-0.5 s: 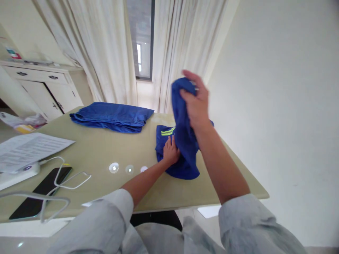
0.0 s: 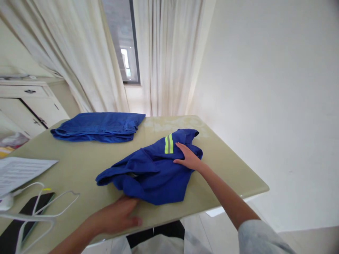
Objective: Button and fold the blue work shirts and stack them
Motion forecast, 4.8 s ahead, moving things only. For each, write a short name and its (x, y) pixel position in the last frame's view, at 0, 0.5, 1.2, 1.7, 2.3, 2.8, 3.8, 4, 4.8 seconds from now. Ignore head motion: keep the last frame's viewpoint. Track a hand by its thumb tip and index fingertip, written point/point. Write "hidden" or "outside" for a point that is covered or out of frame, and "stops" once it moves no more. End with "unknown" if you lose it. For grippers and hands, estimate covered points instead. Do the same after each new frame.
blue work shirt with reflective stripes: (156, 169) (154, 161) (161, 191) (159, 179) (151, 180) (149, 182) (151, 182) (149, 182) (151, 175)
left hand: (138, 228)/(150, 205) (141, 165)/(133, 152) unknown
right hand: (171, 161)/(171, 144) (147, 115)/(147, 100) (194, 167)/(192, 154) (171, 132)/(169, 120) (154, 152)/(152, 136) (184, 158)/(185, 150) (176, 186)/(172, 170) (173, 173)/(173, 159) (189, 172)/(192, 162)

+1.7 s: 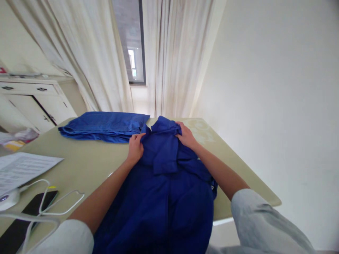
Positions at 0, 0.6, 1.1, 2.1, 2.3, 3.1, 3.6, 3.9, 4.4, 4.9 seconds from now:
blue work shirt with reflective stripes: (162, 183) (153, 183) (151, 185) (152, 186) (151, 185) (153, 179) (150, 180) (148, 178) (150, 179) (148, 185)
left hand: (140, 142)/(143, 132) (152, 156)/(149, 148) (130, 139)/(129, 135) (151, 152)/(152, 145) (153, 149)/(153, 143) (157, 145)/(162, 139) (173, 174)/(180, 181) (178, 216)/(195, 193) (163, 187)/(180, 168) (180, 178)/(190, 170)
right hand: (175, 135)/(175, 122) (157, 154)/(156, 138) (188, 163)/(189, 154) (180, 193)/(175, 175) (176, 178)/(176, 163) (194, 179)/(196, 167) (206, 179)/(198, 167) (213, 189)/(196, 171) (166, 203)/(189, 172) (185, 189)/(203, 169)

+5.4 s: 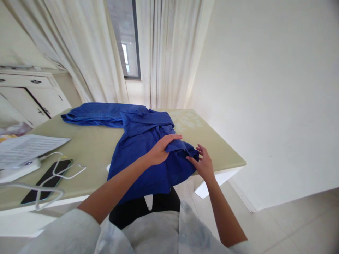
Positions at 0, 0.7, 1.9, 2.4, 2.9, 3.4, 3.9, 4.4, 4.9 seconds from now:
blue work shirt with reflective stripes: (151, 152) (156, 155) (155, 145) (154, 154) (155, 150) (157, 150) (155, 149) stops
left hand: (174, 143)/(181, 136) (155, 135)/(158, 134) (102, 113)/(97, 112) (142, 129)/(137, 124) (141, 123)/(139, 120) (132, 117)/(127, 113) (132, 113)/(130, 107) (143, 112)/(142, 110) unknown
right hand: (191, 153)/(197, 145) (189, 136)/(188, 133) (199, 121)/(206, 118) (161, 128)/(164, 123) (163, 123)/(166, 118) (166, 129)/(166, 125) (165, 128)/(166, 123) (161, 112)/(161, 110) (160, 113)/(159, 111)

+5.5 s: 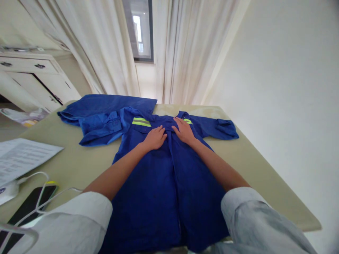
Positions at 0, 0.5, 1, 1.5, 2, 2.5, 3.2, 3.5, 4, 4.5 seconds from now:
blue work shirt with reflective stripes: (169, 173) (167, 169) (166, 169) (165, 170) (166, 179) (166, 176) (168, 173) (169, 176) (167, 175) (166, 170)
left hand: (166, 138)/(165, 131) (174, 237)/(177, 204) (167, 238)/(177, 229) (168, 236)/(178, 228) (161, 154)/(162, 154) (162, 138)/(163, 128) (163, 138)/(160, 127) (163, 138)/(163, 129) (163, 138)/(166, 130) (161, 131)/(166, 130)
right hand: (172, 129)/(172, 122) (196, 207)/(190, 185) (203, 229)/(193, 212) (208, 238)/(197, 221) (172, 171)/(168, 162) (171, 142)/(171, 138) (169, 133)/(165, 129) (168, 133)/(166, 128) (167, 129)/(166, 130) (169, 130)/(167, 130)

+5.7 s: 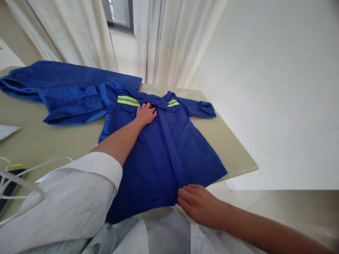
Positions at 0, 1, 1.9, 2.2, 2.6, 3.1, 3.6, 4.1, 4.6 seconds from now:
left hand: (157, 112)/(156, 110) (163, 197)/(172, 191) (172, 198)/(173, 195) (173, 194)/(173, 193) (170, 171)/(169, 169) (168, 170)/(170, 165) (167, 168)/(167, 165) (167, 170)/(168, 166) (171, 170)/(172, 169)
right hand: (180, 200)/(184, 206) (186, 200)/(183, 197) (184, 198)/(179, 193) (183, 195)/(176, 189) (178, 169)/(169, 166) (173, 166)/(168, 164) (175, 170)/(172, 164) (175, 171)/(172, 167) (181, 173)/(180, 171)

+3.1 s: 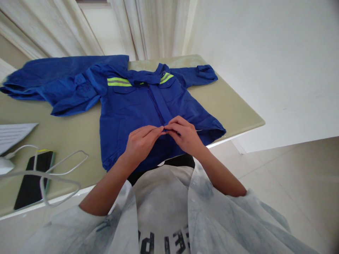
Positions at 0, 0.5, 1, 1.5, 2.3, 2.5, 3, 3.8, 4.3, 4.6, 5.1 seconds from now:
left hand: (161, 133)/(164, 130) (161, 132)/(161, 131) (162, 134)/(163, 131) (165, 133)/(167, 132) (167, 134)/(169, 132) (167, 134)/(168, 133) (168, 141)/(162, 134) (165, 139)/(165, 139) (165, 141)/(166, 142) (166, 143)/(167, 143) (170, 156)/(175, 154)
right hand: (167, 130)/(162, 129) (167, 131)/(165, 128) (168, 133)/(165, 130) (173, 133)/(173, 132) (173, 134)/(170, 131) (172, 134)/(170, 122) (173, 135)/(171, 133) (171, 138)/(166, 138) (170, 142)/(165, 142) (170, 142)/(166, 140) (178, 149)/(177, 152)

